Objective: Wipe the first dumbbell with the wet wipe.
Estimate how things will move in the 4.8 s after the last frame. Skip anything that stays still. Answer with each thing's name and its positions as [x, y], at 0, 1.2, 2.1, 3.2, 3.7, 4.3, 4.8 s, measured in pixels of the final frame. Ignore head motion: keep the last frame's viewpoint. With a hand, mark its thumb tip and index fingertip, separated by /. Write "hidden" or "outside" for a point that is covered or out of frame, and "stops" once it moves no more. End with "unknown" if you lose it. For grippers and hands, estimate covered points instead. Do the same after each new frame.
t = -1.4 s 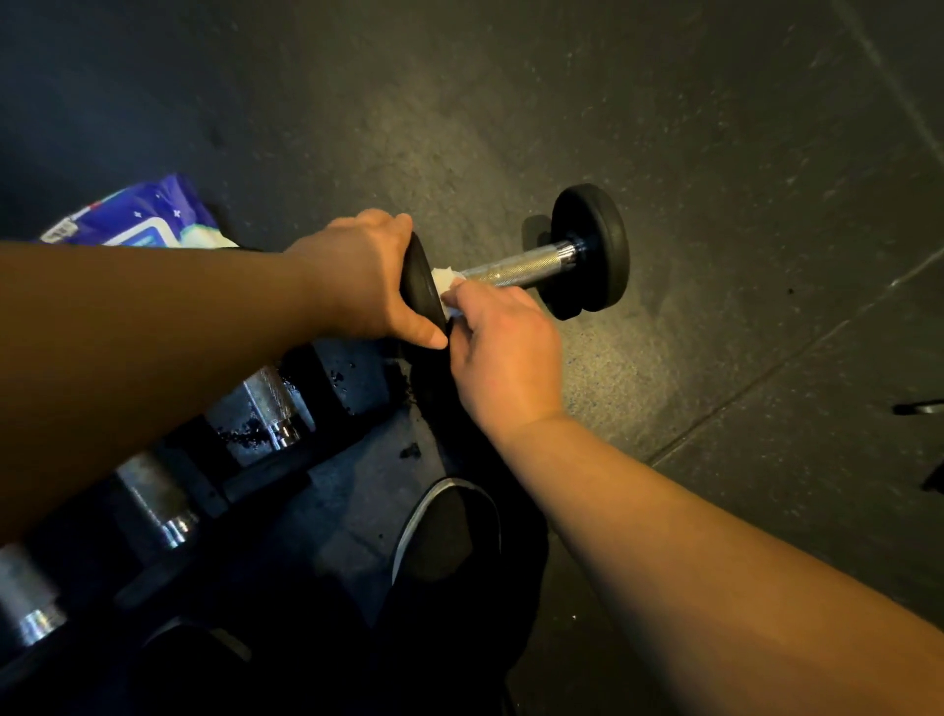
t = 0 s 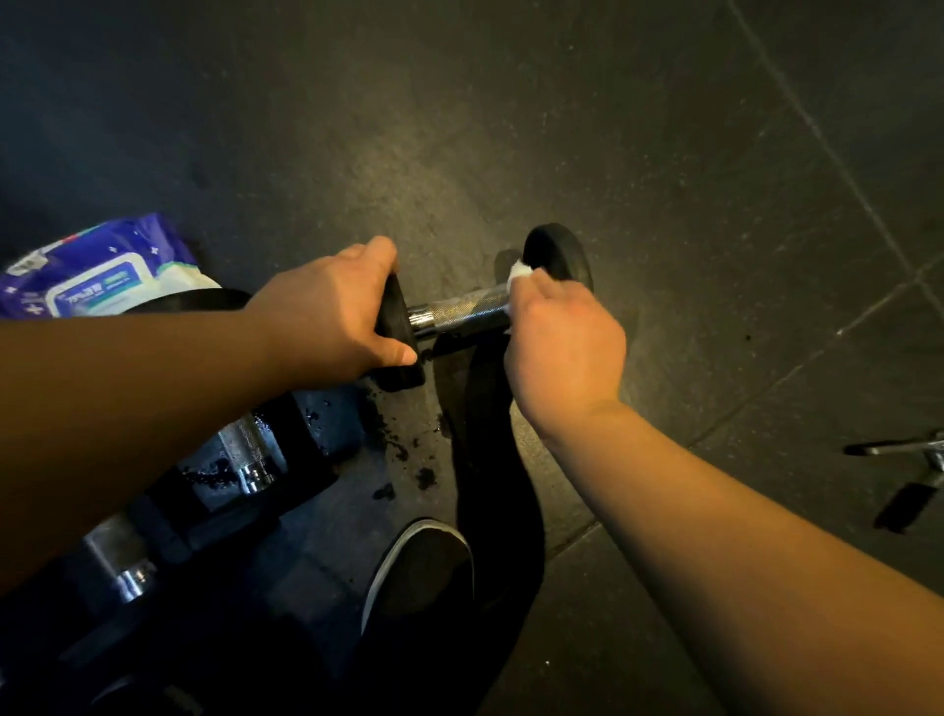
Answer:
black dumbbell with chrome handle: [472, 309] [498, 401] [510, 447] [499, 427] [484, 361] [472, 308] [468, 291]
white wet wipe: [519, 276] [533, 371] [549, 421] [546, 400] [532, 338] [528, 292] [523, 284]
left hand: [421, 359]/[397, 274] [446, 483]/[417, 352] [471, 536]/[440, 411] [456, 486]/[434, 364] [448, 442]/[399, 307] [408, 311]/[386, 258] [391, 268]/[372, 248]
right hand: [534, 307]/[525, 280] [562, 410]/[550, 396] [575, 453]/[565, 436] [558, 400]/[553, 395] [550, 348]/[541, 332] [541, 305]/[538, 299] [537, 292]/[535, 295]

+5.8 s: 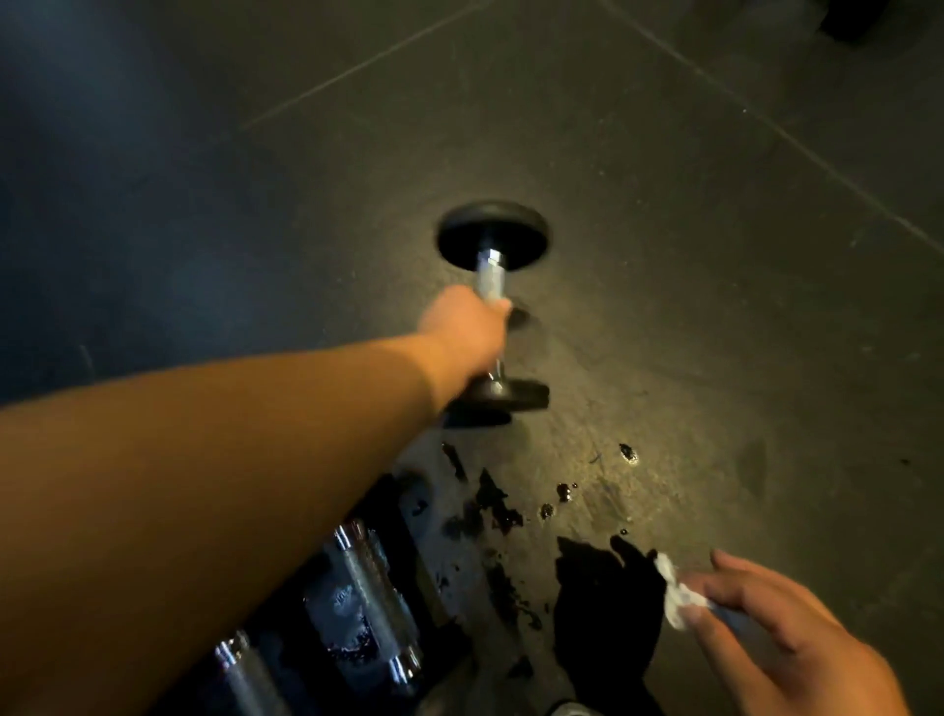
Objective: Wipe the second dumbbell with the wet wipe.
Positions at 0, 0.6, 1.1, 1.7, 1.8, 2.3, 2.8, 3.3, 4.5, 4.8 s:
black dumbbell with chrome handle: [491, 307] [319, 310] [321, 308] [329, 307] stops
black dumbbell with chrome handle: [376, 598] [376, 598] [376, 598] [372, 600] [378, 592] [452, 545] [501, 547] [493, 565] [477, 550] [477, 551]
white wet wipe: [680, 596] [626, 588] [562, 576] [526, 679] [542, 657] [624, 631] [654, 638] [619, 642] [539, 514] [540, 515]
left hand: [508, 296]/[487, 313] [334, 297]/[321, 310] [293, 289]/[277, 298] [389, 578]/[367, 591] [409, 568]/[387, 576] [473, 557]/[451, 532] [510, 567]/[511, 528] [447, 666]/[425, 508] [418, 625]/[404, 479] [419, 633]/[407, 486]
right hand: [669, 604]/[680, 559] [633, 604]/[625, 556] [558, 590]/[553, 555] [525, 678]/[519, 678] [537, 661]/[536, 643] [625, 634]/[627, 620] [654, 643]/[658, 631] [625, 656]/[613, 634] [558, 529]/[549, 511] [543, 510]/[535, 495]

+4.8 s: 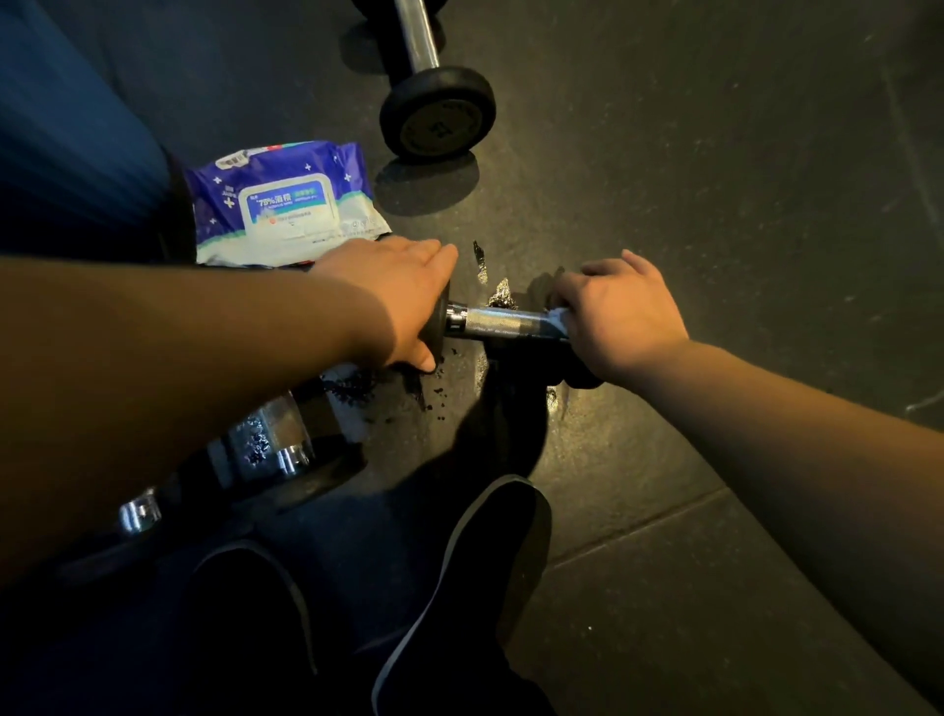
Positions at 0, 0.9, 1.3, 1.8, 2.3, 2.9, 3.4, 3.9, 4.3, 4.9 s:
black dumbbell with chrome handle: [503, 323] [510, 251] [512, 232] [506, 270] [509, 312] [501, 391] [494, 421] [502, 372] [503, 344] [505, 320]
white wet wipe: [558, 320] [563, 260] [564, 245] [562, 270] [559, 303] [555, 379] [550, 399] [557, 365] [559, 343] [560, 322]
left hand: [437, 366]/[455, 246] [441, 300]/[456, 166] [445, 267]/[448, 166] [450, 305]/[448, 233] [440, 349]/[456, 237] [428, 423]/[462, 311] [421, 459]/[456, 363] [442, 334]/[451, 294] [446, 284]/[446, 275] [441, 371]/[454, 241]
right hand: [564, 316]/[558, 304] [583, 275]/[576, 260] [580, 265]/[578, 249] [568, 259]/[566, 253] [562, 289]/[560, 292] [566, 376]/[557, 357] [554, 388]/[551, 374] [562, 385]/[566, 365] [573, 361]/[570, 348] [580, 337]/[571, 324]

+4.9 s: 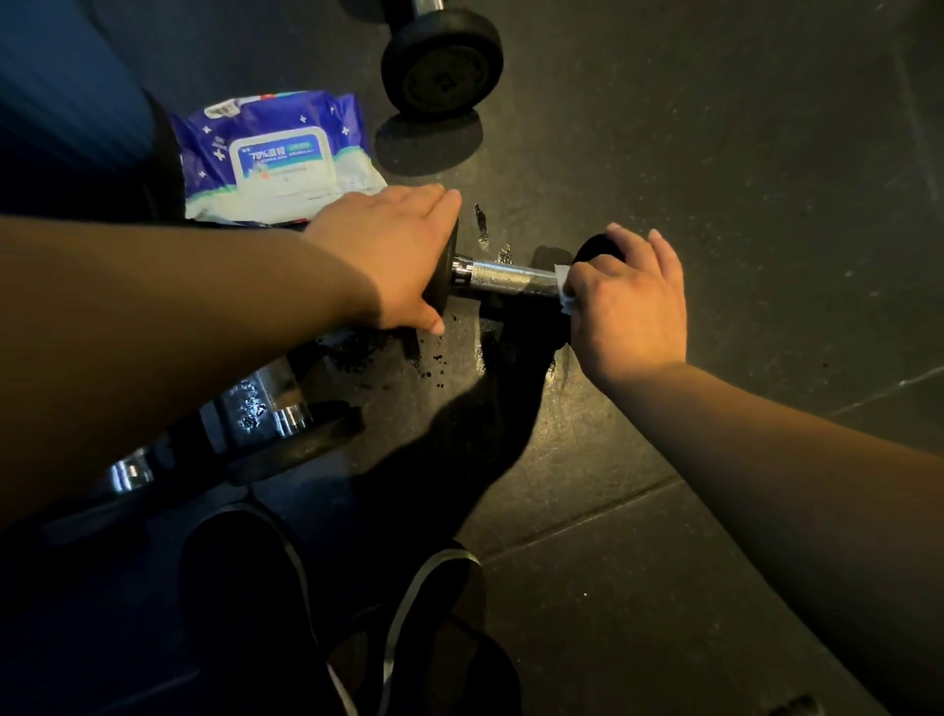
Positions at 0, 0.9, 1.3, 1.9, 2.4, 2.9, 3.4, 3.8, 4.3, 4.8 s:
black dumbbell with chrome handle: [512, 279] [510, 268] [507, 306] [508, 326] [508, 338] [511, 332] [511, 330] [517, 295] [521, 268] [520, 273]
white wet wipe: [565, 286] [566, 274] [563, 305] [468, 315] [470, 325] [471, 301] [467, 307] [463, 279] [476, 256] [468, 270]
left hand: [444, 333]/[458, 198] [446, 315]/[449, 191] [427, 340]/[451, 243] [432, 366]/[445, 293] [424, 394]/[433, 328] [413, 398]/[427, 326] [418, 367]/[428, 310] [446, 273]/[453, 201] [423, 313]/[439, 194] [423, 323]/[442, 200]
right hand: [585, 302]/[576, 289] [575, 285]/[578, 262] [571, 298]/[566, 290] [472, 310]/[470, 302] [458, 319]/[461, 309] [462, 300]/[460, 300] [456, 306]/[459, 307] [467, 296]/[466, 296] [479, 259]/[477, 260] [474, 265]/[472, 269]

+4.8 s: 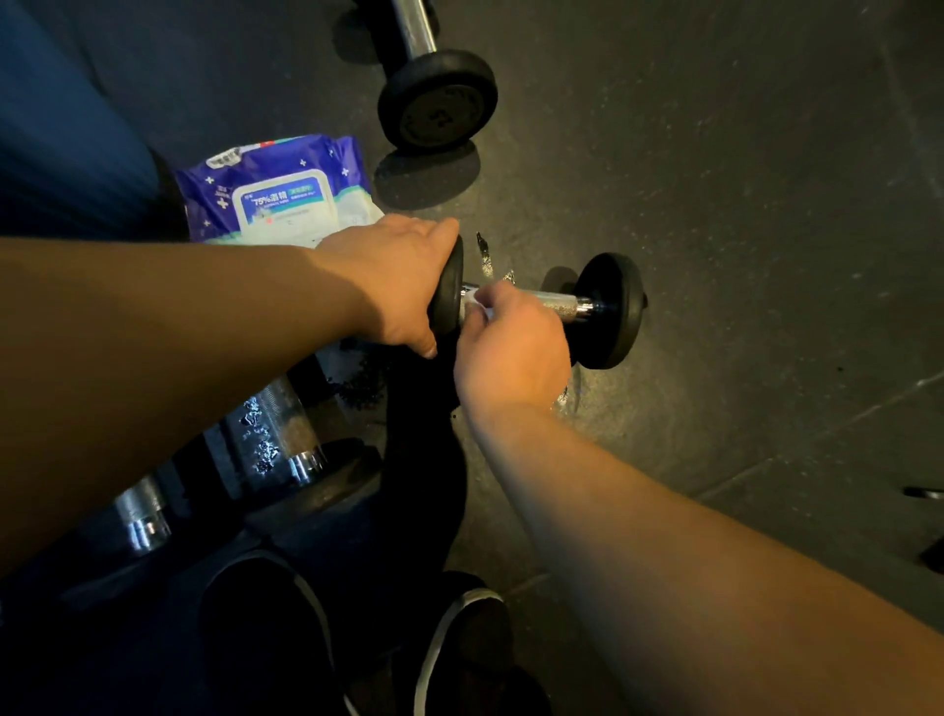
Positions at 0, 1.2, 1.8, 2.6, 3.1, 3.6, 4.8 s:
black dumbbell with chrome handle: [527, 303] [530, 357] [526, 385] [530, 277] stops
white wet wipe: [475, 303] [472, 351] [480, 312] [492, 258] [496, 257] [501, 262] [503, 280]
left hand: [433, 359]/[444, 234] [435, 434]/[443, 341] [444, 426]/[448, 302] [443, 332]/[459, 185] [449, 322]/[457, 200] [460, 304]/[458, 205] [442, 317]/[459, 203]
right hand: [480, 298]/[479, 300] [468, 371]/[472, 351] [468, 440]/[468, 349] [467, 364]/[474, 274] [461, 339]/[473, 253] [480, 368]/[486, 270] [512, 335]/[507, 293]

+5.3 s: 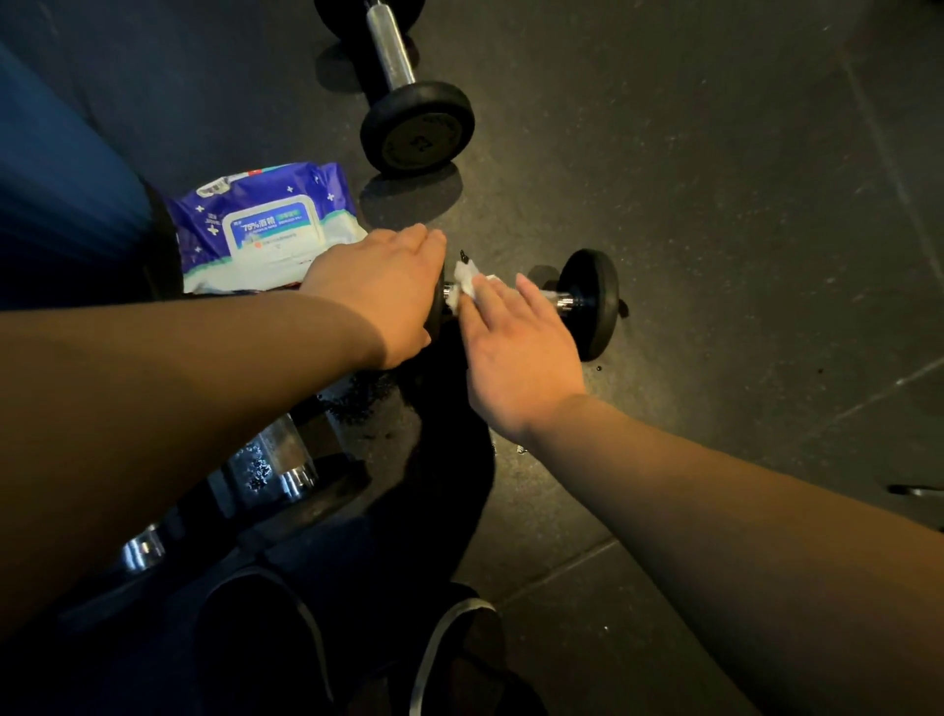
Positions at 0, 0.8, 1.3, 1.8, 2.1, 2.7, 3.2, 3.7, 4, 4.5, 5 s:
black dumbbell with chrome handle: [509, 300] [508, 321] [508, 274] [508, 268] [508, 278] [508, 340] [508, 377] [508, 416] [504, 435] [503, 418] [505, 373]
white wet wipe: [466, 282] [534, 307] [506, 264] [478, 257] [532, 267] [493, 325] [490, 354] [495, 397] [552, 401] [544, 390] [555, 377]
left hand: [427, 336]/[441, 226] [438, 379]/[444, 258] [426, 331]/[426, 225] [434, 321]/[429, 205] [435, 333]/[432, 228] [436, 383]/[452, 274] [429, 423]/[446, 322] [413, 489]/[434, 377] [404, 507]/[431, 413] [415, 455]/[432, 383] [458, 392]/[442, 300]
right hand: [471, 346]/[469, 289] [531, 372]/[540, 319] [494, 337]/[509, 265] [470, 337]/[483, 260] [505, 341]/[530, 275] [498, 400]/[497, 337] [486, 426]/[489, 356] [491, 459]/[493, 393] [545, 452]/[545, 400] [546, 445]/[547, 390] [560, 450]/[559, 373]

